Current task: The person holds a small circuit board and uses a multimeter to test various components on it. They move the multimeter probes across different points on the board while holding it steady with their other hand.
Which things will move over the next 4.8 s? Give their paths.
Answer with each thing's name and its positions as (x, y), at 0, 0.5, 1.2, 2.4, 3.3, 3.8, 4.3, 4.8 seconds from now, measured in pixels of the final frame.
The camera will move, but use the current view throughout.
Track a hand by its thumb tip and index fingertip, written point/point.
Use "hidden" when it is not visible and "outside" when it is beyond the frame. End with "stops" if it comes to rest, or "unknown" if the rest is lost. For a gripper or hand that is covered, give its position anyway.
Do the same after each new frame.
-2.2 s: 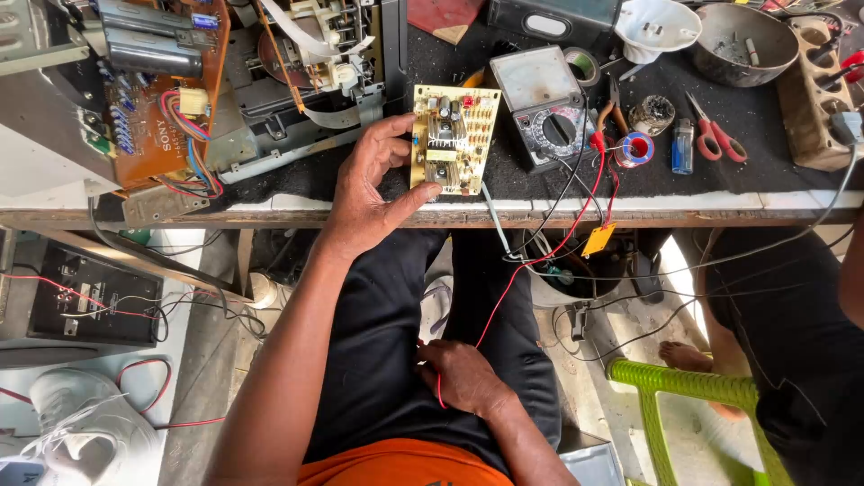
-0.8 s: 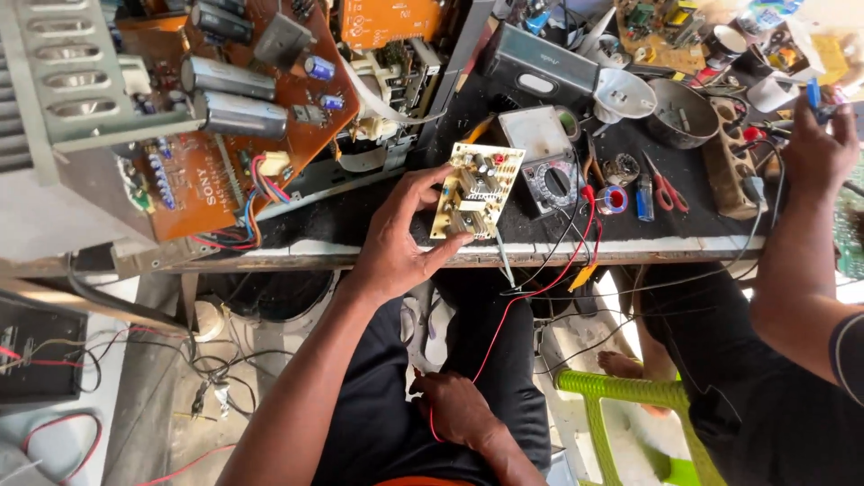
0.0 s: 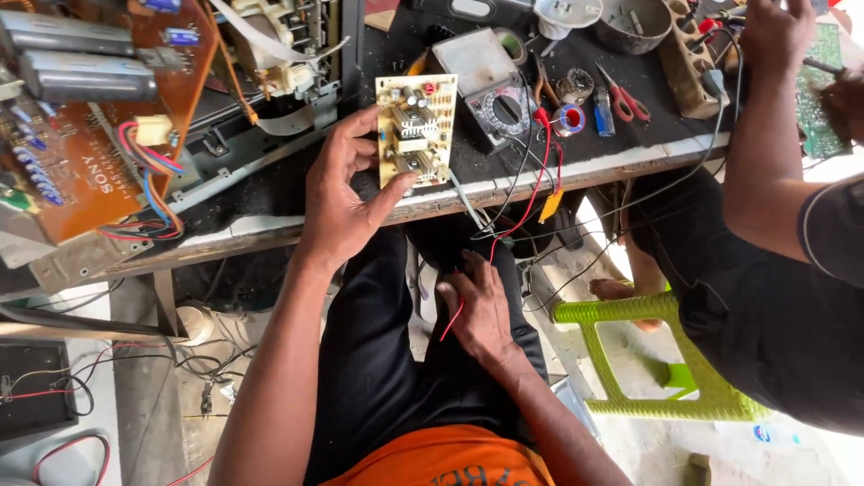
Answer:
small cream circuit board: (414, 130) (415, 130) (413, 131) (409, 128) (409, 130) (412, 132) (415, 133) (376, 114)
red multimeter probe: hidden (532, 245) (571, 76) (437, 283) (448, 222) (439, 227) (429, 226) (404, 204)
black multimeter probe: hidden hidden (523, 53) (377, 188) (334, 174) (329, 173) (323, 179) (301, 177)
left hand: (412, 176)/(374, 110) (409, 177)/(373, 110) (406, 178)/(371, 110) (395, 166)/(398, 132) (359, 147)/(363, 95) (355, 144)/(354, 86) (347, 149)/(349, 89) (318, 139)/(316, 83)
right hand: (440, 285)/(448, 282) (530, 208)/(523, 208) (539, 77)/(540, 54) (421, 225)/(397, 212) (409, 196)/(424, 163) (407, 193)/(418, 163) (394, 202)/(403, 166) (366, 184)/(366, 147)

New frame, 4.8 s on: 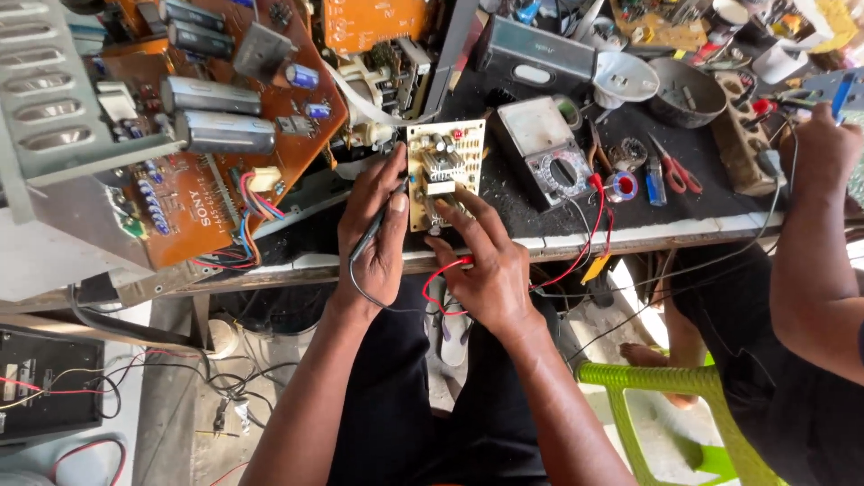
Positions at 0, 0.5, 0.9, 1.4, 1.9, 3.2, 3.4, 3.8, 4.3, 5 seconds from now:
red multimeter probe: (464, 261) (477, 315) (464, 302) (496, 251) (462, 187) (444, 184) stops
black multimeter probe: (374, 227) (390, 273) (419, 287) (380, 215) (388, 191) (395, 197) stops
left hand: (395, 194)/(401, 144) (414, 251)/(424, 193) (443, 272)/(450, 205) (397, 206)/(393, 177) (403, 176)/(399, 148) (411, 177)/(407, 148) (412, 178)/(408, 149) (408, 181)/(407, 151) (413, 183)/(408, 153) (403, 181)/(410, 150)
right hand: (429, 237)/(436, 204) (441, 270)/(445, 253) (440, 261)/(436, 246) (518, 262)/(482, 201) (457, 198)/(453, 186) (427, 179)/(430, 167) (424, 176)/(429, 166) (415, 176)/(420, 169) (417, 174)/(418, 170) (421, 176)/(425, 168)

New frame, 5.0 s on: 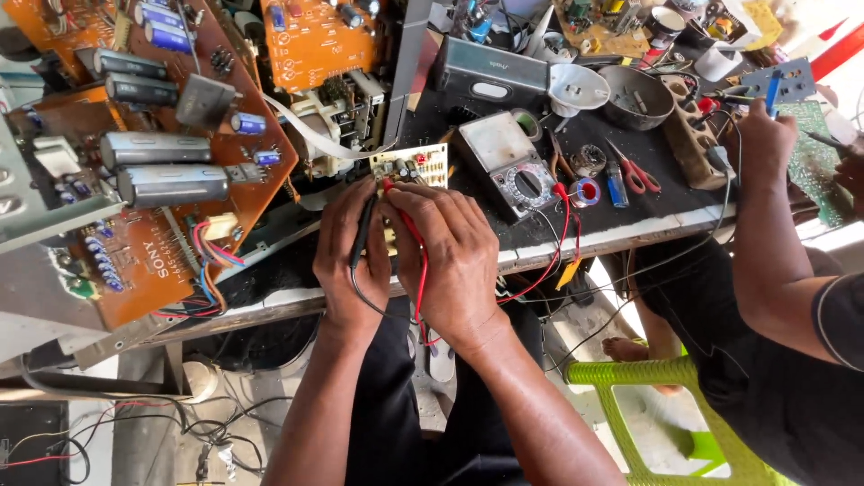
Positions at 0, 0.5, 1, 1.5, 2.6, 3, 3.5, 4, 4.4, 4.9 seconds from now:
red multimeter probe: (402, 213) (404, 217) (412, 225) (516, 234) (505, 263) stops
left hand: (369, 210)/(372, 179) (368, 210)/(372, 179) (372, 208)/(375, 178) (386, 217)/(382, 193) (393, 216)/(397, 180) (392, 217)/(394, 182) (387, 215)/(392, 183) stops
right hand: (384, 206)/(388, 198) (388, 208)/(389, 197) (393, 222)/(395, 206) (478, 271)/(493, 241) (479, 285)/(486, 264) stops

